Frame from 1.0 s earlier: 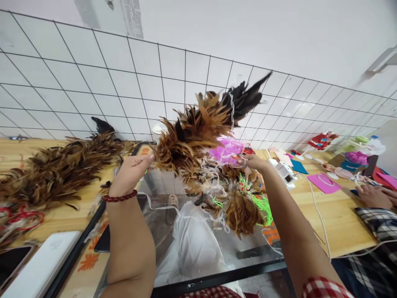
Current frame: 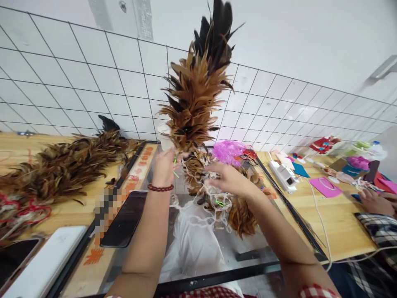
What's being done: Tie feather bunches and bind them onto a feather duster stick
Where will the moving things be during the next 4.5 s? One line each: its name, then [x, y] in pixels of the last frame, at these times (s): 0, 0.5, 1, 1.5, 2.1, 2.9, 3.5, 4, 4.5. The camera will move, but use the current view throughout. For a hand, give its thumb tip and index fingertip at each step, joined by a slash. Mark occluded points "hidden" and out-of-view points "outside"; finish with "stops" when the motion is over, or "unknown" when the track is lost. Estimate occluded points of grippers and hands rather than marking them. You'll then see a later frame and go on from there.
brown feather duster with black tip: [195, 93] [189, 104] [184, 105] [196, 108] [186, 106] [184, 108] [205, 120] [215, 123] [212, 121]
white binding string: [181, 180] [195, 163] [195, 155] [200, 154] [198, 168] [185, 193] hidden hidden hidden
small feather bunch with green cord: hidden hidden hidden hidden hidden [251, 181] [225, 172] [207, 160] hidden
left hand: [178, 145]/[175, 155] [187, 149]/[186, 154] [187, 155]/[186, 153] [190, 149]/[191, 155] [186, 146]/[189, 153] [186, 147]/[189, 153] [203, 153]/[202, 160] [209, 158]/[208, 162] [210, 155]/[206, 163]

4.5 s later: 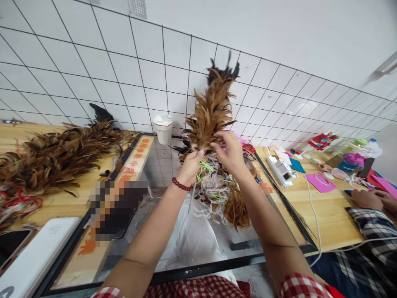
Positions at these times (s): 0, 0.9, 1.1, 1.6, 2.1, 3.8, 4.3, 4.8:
brown feather duster with black tip: [211, 112] [195, 96] [193, 96] [211, 103] [210, 113] [203, 133] [198, 83] [188, 89]
bundle of neon green cords: hidden hidden [265, 202] [270, 207] [284, 219] stops
left hand: [207, 148]/[203, 156] [196, 141]/[192, 149] [196, 141]/[191, 150] [206, 147]/[198, 154] unknown

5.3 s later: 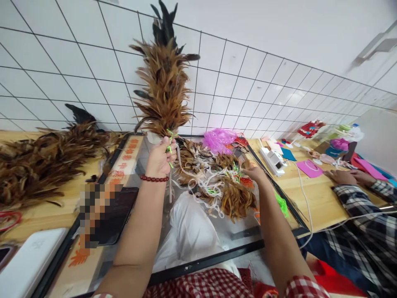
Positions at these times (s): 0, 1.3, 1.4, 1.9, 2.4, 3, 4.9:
brown feather duster with black tip: [163, 84] [202, 102] [203, 98] [200, 97] [208, 102] [230, 132] [92, 50]
white binding string: [180, 164] hidden hidden hidden [204, 150] hidden [170, 188]
small brown feather bunch: [242, 166] [210, 147] [211, 146] [202, 140] hidden hidden hidden
left hand: [171, 134]/[174, 142] [195, 148]/[194, 153] [195, 147]/[194, 153] [199, 146]/[194, 155] [194, 150]/[188, 157] [200, 158]/[198, 159] [135, 127]/[132, 144]
right hand: [243, 171]/[248, 177] [197, 148]/[199, 148] [198, 146]/[200, 146] [196, 149]/[195, 146] [209, 151]/[209, 158] [195, 140]/[197, 143] [199, 207]/[197, 206]

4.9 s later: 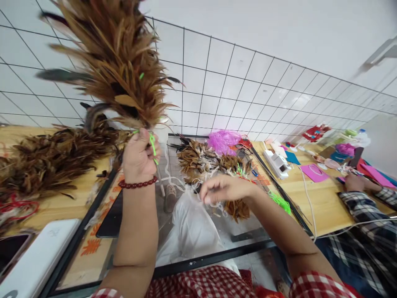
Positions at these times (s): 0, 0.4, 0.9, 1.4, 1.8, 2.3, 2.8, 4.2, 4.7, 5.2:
brown feather duster with black tip: [118, 54] [201, 73] [212, 86] [183, 79] [193, 86] [205, 95] [217, 95] [244, 133] [212, 152] [191, 103]
white binding string: [180, 184] [201, 171] [210, 152] [172, 179] stops
small brown feather bunch: hidden hidden hidden [245, 161] [247, 165] [220, 140] [214, 143] hidden hidden hidden
left hand: [149, 125]/[146, 141] [195, 139]/[187, 150] [198, 141]/[191, 151] [181, 137]/[184, 141] [189, 138]/[192, 144] [202, 143]/[197, 150] [204, 142]/[201, 153] [208, 159]/[207, 149] [176, 155]/[175, 156] [154, 148]/[153, 148]
right hand: [207, 202]/[205, 202] [193, 161]/[190, 155] [219, 155]/[217, 161] [248, 169]/[248, 171] [249, 172]/[252, 175] [216, 148]/[216, 150] [207, 147]/[211, 154] [203, 140]/[204, 142] [231, 138]/[234, 141] [230, 154]/[236, 157]

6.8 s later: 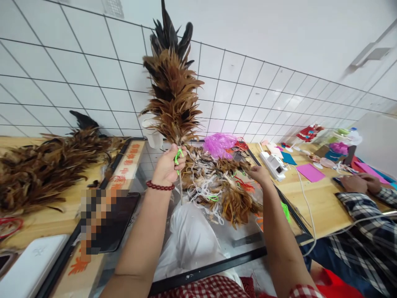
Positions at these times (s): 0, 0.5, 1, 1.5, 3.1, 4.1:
brown feather duster with black tip: [172, 89] [188, 103] [197, 105] [196, 90] hidden [186, 93]
white binding string: hidden hidden hidden [202, 152] [171, 167] hidden
small brown feather bunch: [244, 167] [211, 156] [208, 150] hidden hidden hidden
left hand: [180, 141]/[185, 149] [188, 145]/[189, 155] [200, 151]/[196, 155] [190, 149]/[186, 155] unknown
right hand: [247, 171]/[250, 175] [198, 159]/[198, 156] [198, 151]/[198, 152] [208, 156]/[207, 163] [222, 174]/[222, 175] [232, 168]/[232, 170]

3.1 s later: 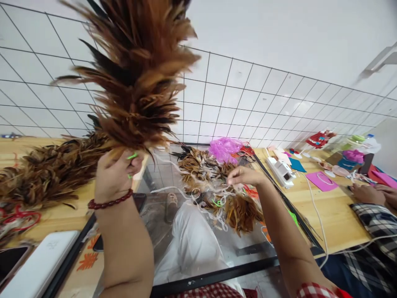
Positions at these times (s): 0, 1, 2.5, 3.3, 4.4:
brown feather duster with black tip: hidden [193, 100] [214, 116] [215, 111] [199, 107]
small brown feather bunch: hidden [244, 166] [215, 150] [213, 151] hidden
right hand: [227, 179]/[227, 180] [237, 173]/[236, 175] [206, 158]/[208, 156] [208, 157]/[209, 161] [198, 164]/[198, 166]

